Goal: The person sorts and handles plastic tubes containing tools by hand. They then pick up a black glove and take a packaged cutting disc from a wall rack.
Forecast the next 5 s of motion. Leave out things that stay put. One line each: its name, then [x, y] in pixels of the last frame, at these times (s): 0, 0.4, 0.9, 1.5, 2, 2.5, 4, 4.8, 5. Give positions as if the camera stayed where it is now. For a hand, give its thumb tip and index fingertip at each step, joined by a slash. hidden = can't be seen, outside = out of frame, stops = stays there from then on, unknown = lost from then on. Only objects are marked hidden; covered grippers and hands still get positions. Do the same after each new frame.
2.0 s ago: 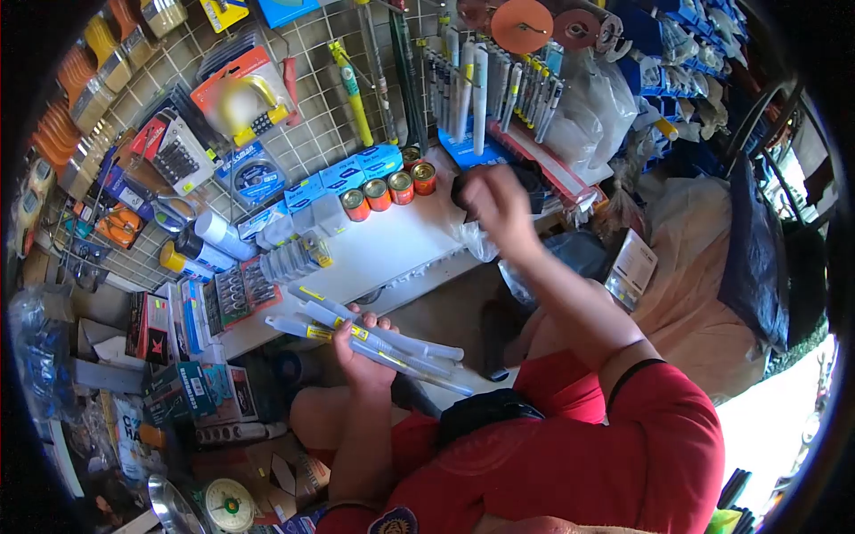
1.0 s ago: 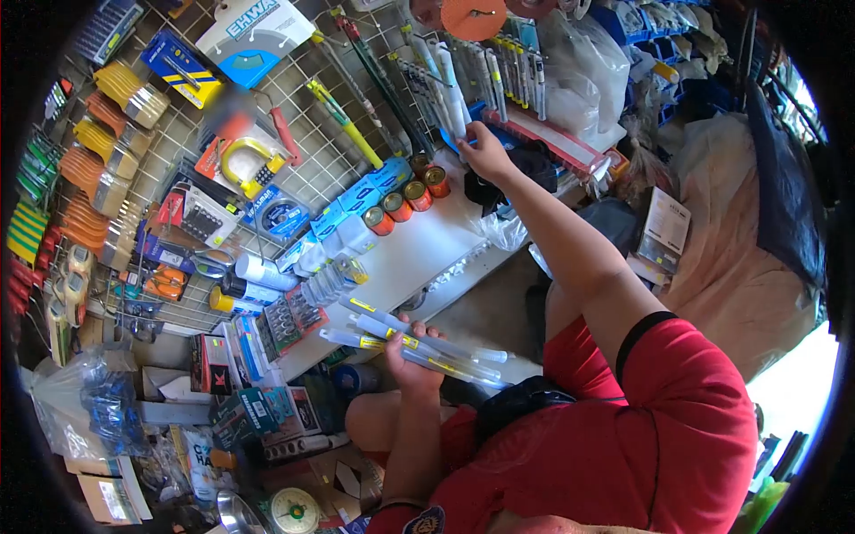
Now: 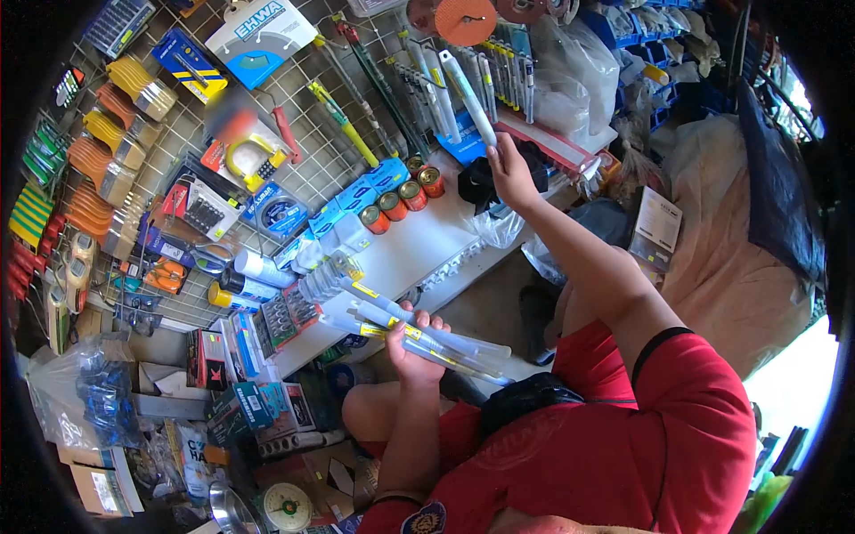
bundle of plastic tool tubes: [421, 335] [425, 333] [423, 334] [420, 334] [420, 334] [416, 335] [387, 335] [379, 324] [385, 321]
plastic tool tube: [469, 100] [481, 89] [483, 93] [485, 90] [486, 91] [447, 110] [447, 110] hidden hidden
left hand: [398, 324]/[408, 308] [403, 321]/[414, 305] [403, 320]/[414, 305] [403, 320]/[413, 305] [401, 321]/[412, 305] [398, 323]/[409, 307] [359, 321]/[368, 312] [370, 308]/[374, 297] [380, 309]/[381, 299]
right hand: [488, 147]/[491, 141] [508, 141]/[512, 135] [512, 143]/[517, 140] [516, 138]/[522, 137] [516, 141]/[521, 136] [521, 134]/[525, 114] [440, 93]/[431, 70] [416, 345]/[416, 313] [416, 328]/[419, 316]

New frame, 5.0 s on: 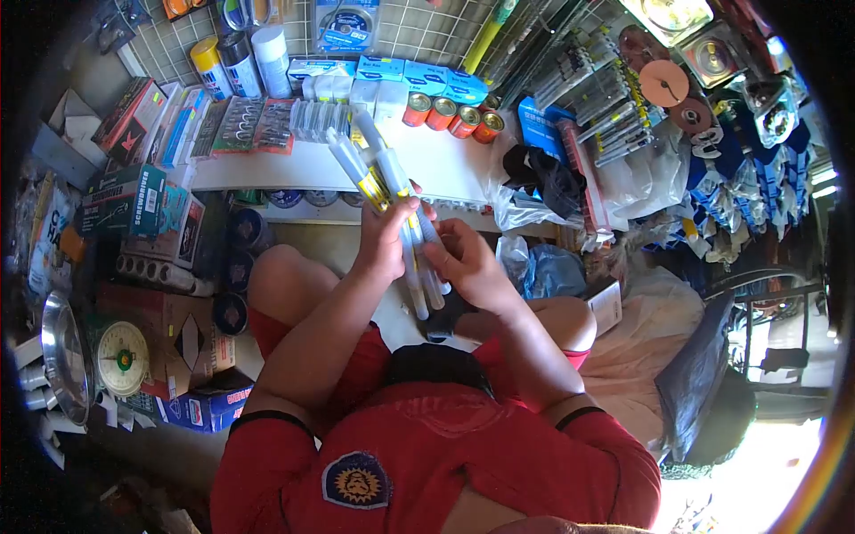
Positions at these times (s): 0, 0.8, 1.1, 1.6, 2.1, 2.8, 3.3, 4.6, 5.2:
bundle of plastic tool tubes: [398, 214] [392, 228] [385, 232] [382, 234] [382, 234] [385, 236] [392, 240] [387, 228] [389, 255]
plastic tool tube: hidden [568, 138] [649, 176] [644, 151] [637, 149] [635, 146] [516, 234] [476, 287] [771, 285]
left hand: [411, 199]/[411, 188] [374, 175]/[379, 179] [351, 171]/[357, 177] [350, 177]/[357, 184] [353, 180]/[358, 187] [358, 182]/[363, 190] [362, 183]/[369, 195] [367, 179]/[376, 185] [359, 194]/[366, 203]
right hand: [429, 246]/[429, 234] [510, 215]/[549, 194] [611, 217]/[644, 204] [621, 195]/[645, 175] [618, 194]/[641, 175] [616, 189]/[640, 169] [574, 190]/[599, 186] [461, 260]/[464, 256] [682, 270]/[689, 249]

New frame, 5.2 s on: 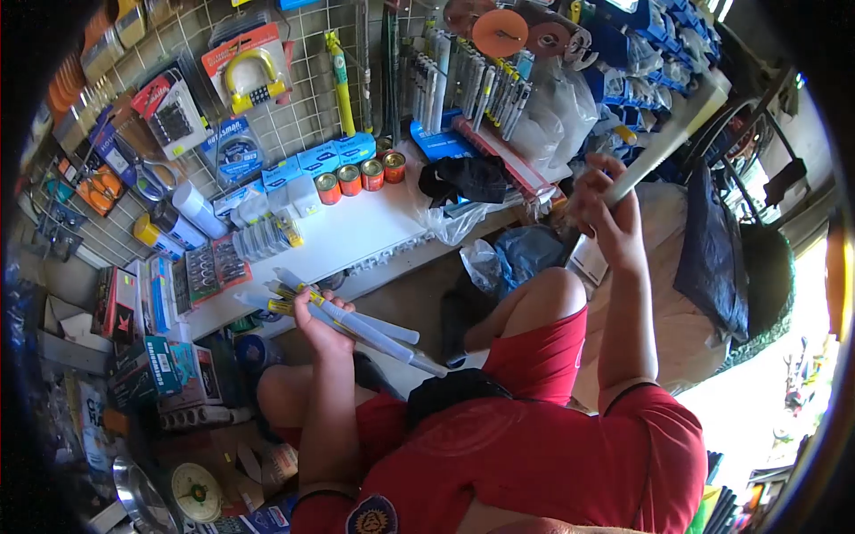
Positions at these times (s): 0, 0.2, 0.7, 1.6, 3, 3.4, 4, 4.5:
bundle of plastic tool tubes: [353, 322] [356, 322] [351, 325] [349, 324] [321, 310] [333, 322] stops
plastic tool tube: [665, 140] [634, 123] [512, 106] [510, 109] [416, 109] hidden hidden hidden
plastic tool tube: hidden hidden hidden hidden hidden [418, 141] [491, 110] [488, 112]
left hand: [304, 288]/[315, 291] [313, 289]/[324, 293] [310, 291]/[320, 294] [308, 291]/[319, 292] [289, 282]/[306, 280] [253, 298]/[287, 298] stops
right hand: [589, 189]/[588, 164] [572, 179]/[576, 157] [528, 162]/[534, 147] [528, 156]/[533, 142] [359, 327]/[360, 311] [468, 200]/[474, 182] [524, 161]/[531, 137] [522, 160]/[529, 137]

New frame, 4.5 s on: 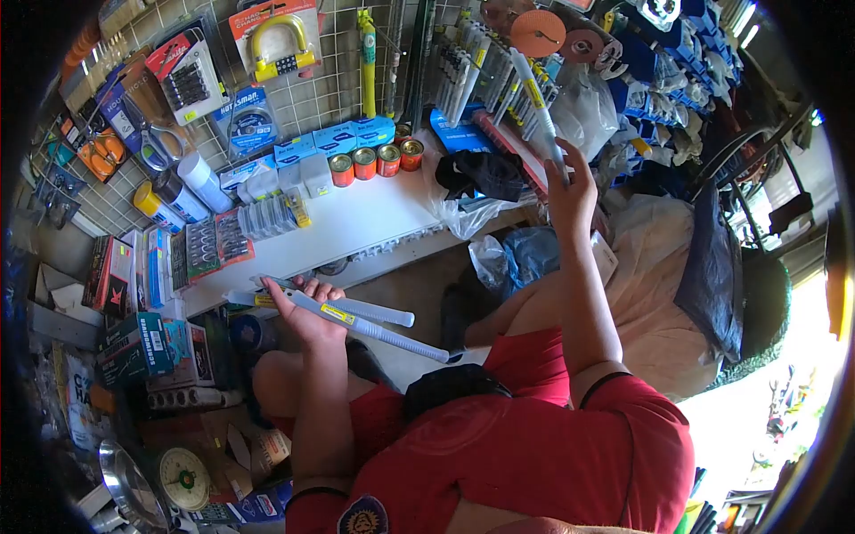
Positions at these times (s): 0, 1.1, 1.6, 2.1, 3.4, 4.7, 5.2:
plastic tool tube: [541, 112] [489, 87] [489, 87] [489, 87] hidden hidden hidden
plastic tool tube: hidden [390, 253] [540, 126] [521, 106] [482, 97] stops
left hand: [263, 280]/[299, 286] [284, 274]/[303, 290] [301, 272]/[307, 287] [301, 273]/[307, 289] [306, 273]/[314, 288] [342, 265]/[360, 271] [342, 265]/[358, 275]
right hand: [551, 163]/[559, 141] [428, 297]/[426, 268] [543, 194]/[545, 164] [552, 180]/[554, 147] [535, 193]/[550, 164] [546, 181]/[553, 165] [548, 174]/[539, 163]

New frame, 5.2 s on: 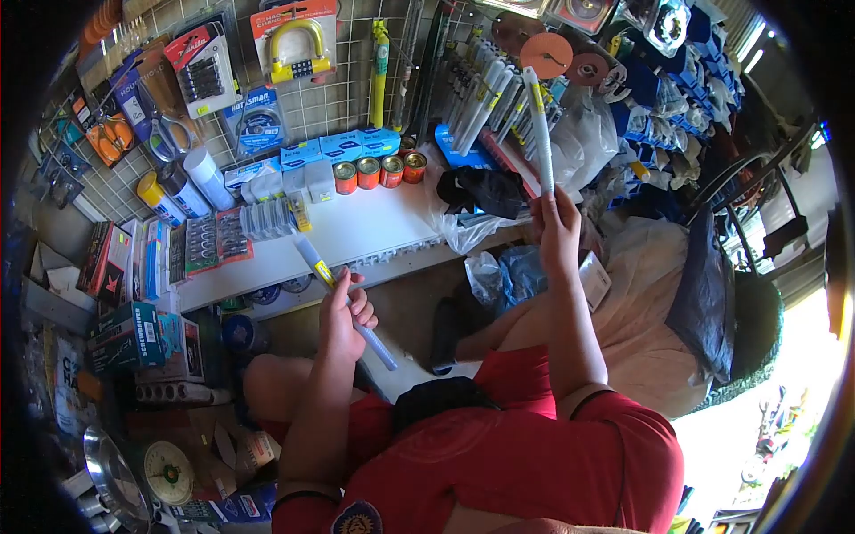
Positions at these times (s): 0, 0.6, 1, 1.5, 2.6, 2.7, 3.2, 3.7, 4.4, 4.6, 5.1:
plastic tool tube: [541, 133] [531, 134] [534, 131] [546, 139] [483, 122] [483, 122] [483, 122] hidden hidden hidden hidden
plastic tool tube: [345, 303] [346, 300] [348, 298] [353, 299] [366, 284] [362, 276] [344, 302] [470, 158] [532, 133] [529, 136] [501, 125]
left hand: [343, 270]/[358, 282] [349, 271]/[362, 283] [351, 270]/[364, 281] [356, 271]/[369, 282] [369, 276]/[375, 276] [377, 280]/[383, 276] [330, 280]/[340, 307] [346, 276]/[361, 251] [389, 286]/[403, 280] [389, 283]/[404, 279] [398, 285]/[407, 283]
right hand: [548, 193]/[540, 182] [543, 190]/[529, 183] [551, 191]/[539, 182] [548, 201]/[562, 172] [406, 323]/[402, 279] [399, 323]/[401, 283] [399, 329]/[388, 327] [490, 234]/[502, 201] [537, 184]/[545, 161] [534, 182]/[539, 161] [525, 119]/[536, 109]

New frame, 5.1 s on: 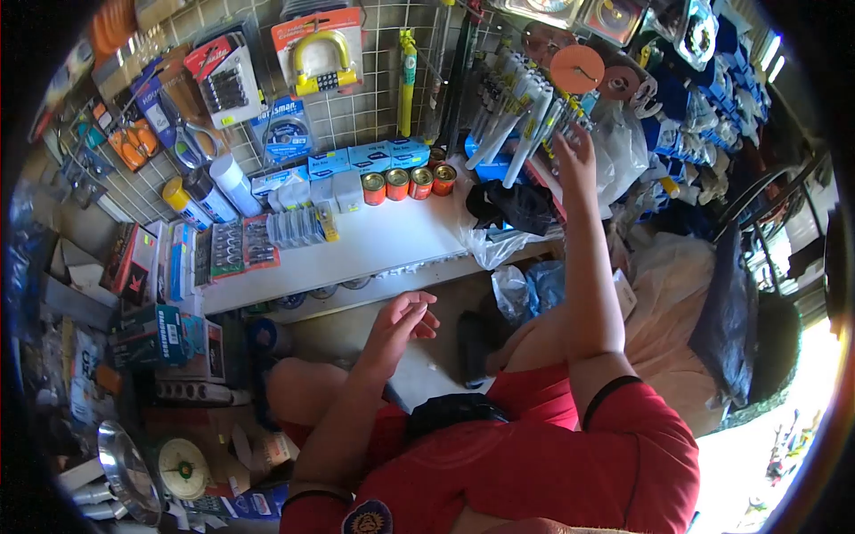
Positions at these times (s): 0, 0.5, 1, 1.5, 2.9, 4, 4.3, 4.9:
plastic tool tube: [532, 142] [535, 135] [533, 123] [536, 113] [513, 136] hidden hidden hidden
black glove: [510, 207] [510, 207] [510, 207] [510, 207] [503, 206] [506, 210] [522, 228] [605, 250]
left hand: [423, 304]/[433, 301] [406, 306]/[413, 305] [426, 298]/[431, 303] [428, 296]/[432, 302] unknown
right hand: [556, 136]/[567, 125] [543, 113]/[553, 109] [534, 105]/[546, 109] [536, 102]/[547, 99] [491, 217]/[501, 182] [514, 200]/[519, 196] [535, 208]/[534, 207] [642, 227]/[620, 207]

